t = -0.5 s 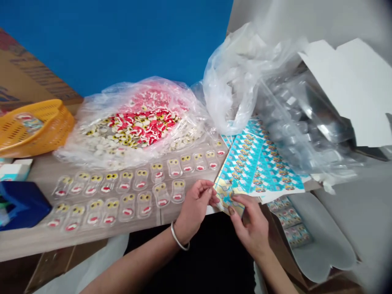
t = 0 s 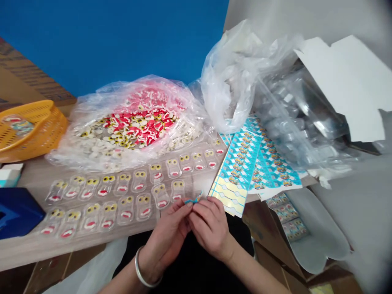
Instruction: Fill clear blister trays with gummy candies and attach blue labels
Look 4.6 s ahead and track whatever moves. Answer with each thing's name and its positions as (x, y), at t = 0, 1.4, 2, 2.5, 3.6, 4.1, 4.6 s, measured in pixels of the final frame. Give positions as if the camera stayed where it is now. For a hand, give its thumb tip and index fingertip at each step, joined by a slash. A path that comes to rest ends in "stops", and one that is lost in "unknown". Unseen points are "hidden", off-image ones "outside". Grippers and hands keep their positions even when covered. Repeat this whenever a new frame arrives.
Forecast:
clear blister tray with gummy eyes and mouth: (178, 191) (194, 198) (197, 198) (197, 197) (193, 207) (185, 219) (189, 220)
blue printed label strip: (193, 202) (180, 185) (192, 190) (201, 201) (193, 208) (185, 220) (189, 217)
left hand: (193, 206)/(191, 205) (171, 192)/(168, 192) (186, 197)/(183, 198) (193, 203)/(191, 206) (187, 209)/(179, 213) (186, 224)/(185, 222) (188, 218)/(191, 219)
right hand: (195, 219)/(188, 220) (193, 212)/(195, 191) (202, 206)/(198, 190) (210, 201)/(209, 195) (202, 204)/(199, 198) (195, 213)/(192, 208) (194, 217)/(195, 214)

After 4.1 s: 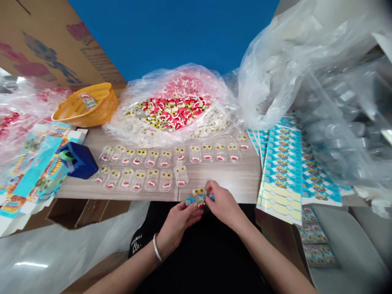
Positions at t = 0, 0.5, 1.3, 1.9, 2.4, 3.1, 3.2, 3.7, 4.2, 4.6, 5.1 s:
blue label sheet with yellow backing: (282, 171) (282, 171) (282, 171) (282, 171) (282, 171) (282, 171) (282, 171) (282, 171) (285, 167) (288, 168) (294, 174)
clear blister tray with gummy eyes and mouth: (199, 199) (203, 200) (227, 183) (225, 175) (232, 176) (189, 174) (175, 174) (139, 140) hidden hidden hidden
blue printed label strip: (199, 200) (204, 197) (224, 179) (223, 172) (228, 174) (189, 175) (175, 174) (139, 142) hidden hidden hidden
left hand: (200, 202)/(199, 202) (204, 197)/(205, 200) (228, 179)/(226, 183) (229, 173)/(225, 174) (220, 169)/(217, 172) (187, 164)/(189, 167) (175, 158)/(178, 160) (128, 131)/(131, 133) (223, 152)/(221, 145) (271, 189)/(269, 185) (274, 186)/(273, 184)
right hand: (209, 197)/(207, 192) (208, 199)/(209, 197) (239, 181)/(237, 189) (238, 171)/(234, 176) (239, 177)/(235, 177) (192, 176)/(194, 174) (181, 172)/(184, 173) (164, 160)/(166, 161) (283, 180)/(280, 177) (280, 185)/(278, 179) (280, 182)/(275, 183)

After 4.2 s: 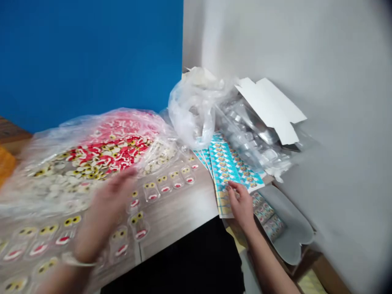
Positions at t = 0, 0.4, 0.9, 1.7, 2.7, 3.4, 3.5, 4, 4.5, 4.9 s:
blue label sheet with yellow backing: (225, 177) (227, 176) (230, 180) (226, 183) (230, 187) stops
clear blister tray with gummy eyes and mouth: (188, 176) (188, 176) (188, 176) (188, 176) (190, 186) (193, 199) (192, 200) (195, 197) stops
blue printed label strip: hidden hidden hidden (255, 179) (163, 196) (193, 210) (192, 213) (188, 218) (195, 203) (193, 206)
left hand: (174, 185)/(171, 178) (224, 198)/(222, 194) (225, 194)/(224, 193) (226, 201)/(228, 198) (163, 199)/(165, 203) (191, 213)/(192, 216) (189, 215)/(191, 219) (185, 218)/(185, 225) (193, 206)/(194, 210) (190, 208)/(191, 212)
right hand: (227, 188)/(226, 185) (228, 192)/(225, 187) (227, 190)/(224, 192) (261, 180)/(259, 182) (191, 199)/(191, 193) (201, 204)/(197, 204) (200, 201)/(195, 195) (200, 196)/(196, 188) (202, 196)/(200, 188) (207, 191)/(203, 187)

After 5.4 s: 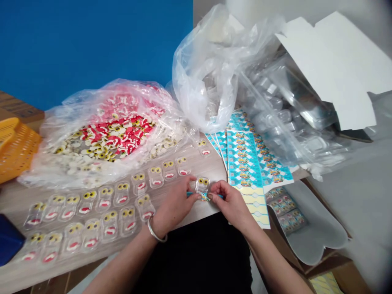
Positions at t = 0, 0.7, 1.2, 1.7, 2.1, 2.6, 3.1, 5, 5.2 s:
clear blister tray with gummy eyes and mouth: (202, 188) (203, 187) (196, 202) (173, 229) (170, 234) (190, 238) (188, 218) hidden hidden
blue printed label strip: (203, 195) (203, 188) (195, 202) (170, 231) (171, 232) (186, 233) (185, 216) hidden hidden
left hand: (199, 194)/(199, 185) (196, 185)/(196, 185) (190, 200)/(182, 202) (168, 235)/(172, 238) (168, 233)/(170, 236) (188, 239)/(188, 237) (188, 222)/(188, 219) (199, 188)/(196, 177) (235, 196)/(229, 185)
right hand: (210, 194)/(212, 194) (210, 188)/(210, 181) (204, 202)/(200, 195) (183, 222)/(177, 217) (180, 227)/(182, 216) (197, 236)/(198, 231) (195, 214)/(193, 210) (249, 185)/(247, 180) (249, 186)/(247, 180)

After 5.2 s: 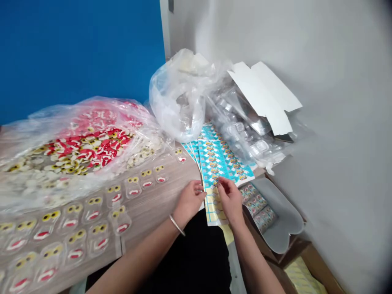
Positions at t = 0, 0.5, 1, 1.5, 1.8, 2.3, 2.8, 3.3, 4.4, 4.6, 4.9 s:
blue label sheet with yellow backing: (215, 179) (213, 179) (212, 180) (207, 183) (210, 184) stops
clear blister tray with gummy eyes and mouth: (160, 174) (160, 174) (160, 174) (160, 174) (160, 174) (159, 176) (164, 193) (162, 190) (159, 210) (152, 222) (151, 226)
blue printed label strip: hidden hidden hidden (226, 176) (197, 183) (120, 186) (149, 187) (166, 195) (160, 216) (154, 228) (154, 231)
left hand: (208, 194)/(203, 186) (209, 190)/(209, 189) (206, 188)/(206, 187) (203, 194)/(211, 190) (187, 184)/(197, 187) (115, 190)/(117, 193) (139, 193)/(140, 197) (160, 197)/(158, 196) (156, 214)/(150, 218) (144, 233)/(136, 245) (152, 240)/(153, 245)
right hand: (219, 184)/(218, 180) (209, 188)/(205, 186) (209, 180)/(207, 182) (234, 173)/(232, 174) (200, 194)/(196, 190) (158, 183)/(162, 172) (167, 198)/(171, 190) (173, 192)/(172, 191) (171, 210)/(168, 206) (165, 221)/(162, 217) (165, 220)/(162, 216)

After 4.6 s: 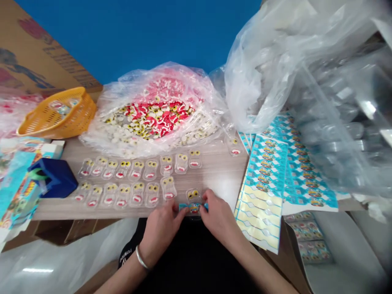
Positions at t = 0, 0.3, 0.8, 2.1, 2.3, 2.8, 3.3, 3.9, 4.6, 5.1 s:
clear blister tray with gummy eyes and mouth: (194, 203) (192, 206) (192, 203) (193, 208) (196, 201) (210, 227) (215, 218) (220, 203) (159, 186) hidden
blue printed label strip: (194, 208) (193, 211) (192, 203) (194, 207) (198, 199) (205, 217) (208, 210) (216, 199) (160, 184) hidden
left hand: (186, 209)/(178, 215) (192, 220)/(190, 222) (186, 207)/(182, 205) (191, 208)/(192, 205) (197, 199)/(194, 198) (212, 228)/(210, 217) (218, 221)/(211, 209) (206, 197)/(202, 195) (154, 183)/(157, 179) unknown
right hand: (204, 206)/(202, 201) (204, 205)/(202, 200) (201, 197)/(198, 193) (199, 208)/(201, 207) (206, 206)/(207, 197) (220, 228)/(216, 222) (215, 212)/(219, 207) (226, 205)/(220, 201) (170, 188)/(173, 182) (270, 186)/(264, 181)

